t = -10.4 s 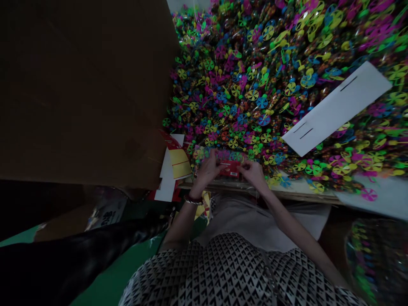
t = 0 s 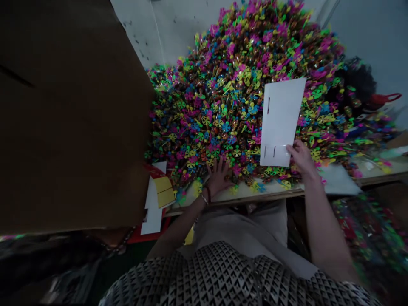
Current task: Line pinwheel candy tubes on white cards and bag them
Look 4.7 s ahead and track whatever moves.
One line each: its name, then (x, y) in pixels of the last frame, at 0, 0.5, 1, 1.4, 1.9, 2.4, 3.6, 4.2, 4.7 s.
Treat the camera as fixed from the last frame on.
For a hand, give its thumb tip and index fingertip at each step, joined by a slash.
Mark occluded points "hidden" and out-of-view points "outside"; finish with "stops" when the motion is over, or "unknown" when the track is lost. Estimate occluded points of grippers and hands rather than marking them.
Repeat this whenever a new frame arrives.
white slotted card: (281, 122) (238, 193) (235, 174) (229, 197) (225, 190) (230, 189) (232, 185) stops
black plastic holder strip: hidden hidden hidden hidden hidden hidden hidden (381, 31) (339, 64)
left hand: (236, 182)/(230, 160) (222, 166)/(228, 152) (229, 187)/(225, 171) (231, 215)/(231, 193) (235, 198)/(237, 185) (235, 196)/(237, 185) unknown
right hand: (286, 147)/(287, 147) (247, 180)/(250, 181) (240, 160)/(246, 161) (235, 181)/(238, 183) (236, 175)/(232, 165) (243, 171)/(235, 165) (340, 92)/(347, 92) (381, 53)/(364, 62) (378, 54)/(357, 71)

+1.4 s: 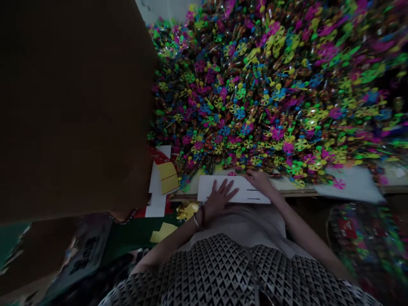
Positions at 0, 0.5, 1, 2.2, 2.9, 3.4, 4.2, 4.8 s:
white slotted card: (235, 190) (232, 182) (237, 181) (239, 177) stops
black plastic holder strip: hidden hidden hidden hidden outside outside (276, 132) (248, 186)
left hand: (236, 209)/(239, 187) (242, 192)/(245, 178) (242, 190)/(246, 178) unknown
right hand: (244, 174)/(246, 175) (246, 168)/(243, 157) (254, 165)/(246, 158) (400, 76)/outside outside outside (285, 162)/(277, 138) (311, 161)/(304, 155)

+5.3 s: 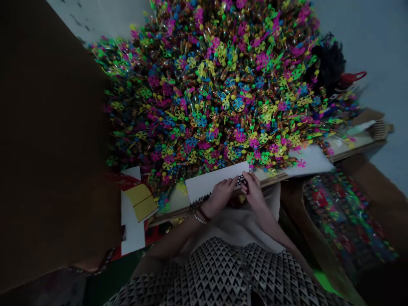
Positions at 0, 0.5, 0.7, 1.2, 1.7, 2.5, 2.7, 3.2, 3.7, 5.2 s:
green pinwheel candy tube: (245, 186) (248, 175) (244, 173) (244, 173) (245, 173) stops
green pinwheel candy tube: hidden hidden hidden hidden hidden hidden (269, 154) (275, 154) (242, 167) (238, 177)
right hand: (246, 173)/(248, 176) (258, 176)/(252, 177) (250, 177)/(248, 176) (245, 180)/(247, 179) (246, 181)/(248, 179) (257, 157)/(261, 155) (260, 152)/(261, 151) (270, 149)/(269, 147) (239, 156)/(243, 152) (244, 190)/(238, 179)

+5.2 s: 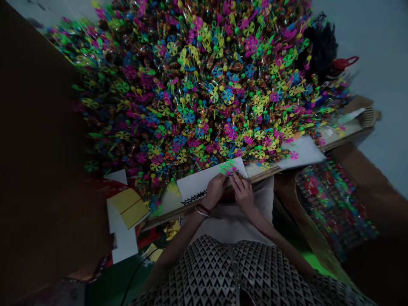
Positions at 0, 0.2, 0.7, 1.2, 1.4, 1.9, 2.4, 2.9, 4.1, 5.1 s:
pink pinwheel candy tube: hidden hidden hidden (284, 149) (287, 148) (249, 166) (225, 174) stops
left hand: (227, 180)/(228, 181) (227, 181)/(228, 181) (224, 183)/(224, 184) (224, 182)/(224, 183) (224, 184)/(224, 184) (226, 183)/(226, 185) (223, 184)/(226, 183) (222, 182)/(222, 184) (218, 185)/(221, 182) (217, 186)/(216, 189)
right hand: (237, 188)/(230, 177) (237, 189)/(229, 178) (265, 169)/(261, 163) (278, 150)/(279, 146) (282, 151)/(279, 147) (247, 165)/(246, 165) (222, 173)/(223, 171) (248, 161)/(241, 158) (218, 176)/(222, 175) (229, 178)/(227, 167)

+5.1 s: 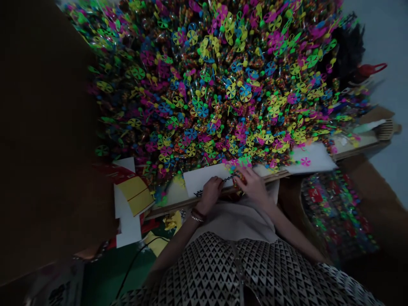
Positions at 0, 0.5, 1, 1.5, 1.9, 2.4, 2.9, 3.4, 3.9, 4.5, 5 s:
pink pinwheel candy tube: (237, 175) (226, 179) stops
blue pinwheel candy tube: hidden hidden (281, 126) (271, 143) (224, 182) stops
blue pinwheel candy tube: hidden hidden hidden hidden hidden hidden (244, 146) (234, 157) (211, 180) (214, 178) (214, 178)
pink pinwheel candy tube: hidden hidden hidden hidden hidden hidden hidden hidden hidden (239, 139) (211, 176)
left hand: (223, 183)/(222, 185) (222, 184)/(224, 184) (222, 184)/(223, 185) (221, 183)/(219, 185) (220, 183)/(219, 185) (215, 186)/(214, 188) (217, 184)/(216, 187) (217, 186)/(216, 187) (213, 188)/(216, 187) (211, 186)/(211, 188) (211, 187)/(212, 189)
right hand: (238, 176)/(237, 165) (229, 187)/(224, 176) (272, 126)/(275, 122) (262, 143)/(265, 131) (228, 190)/(223, 182) (224, 193)/(221, 186) (244, 151)/(243, 149) (233, 153)/(231, 153) (212, 174)/(212, 173) (243, 145)/(237, 141) (213, 183)/(212, 179)

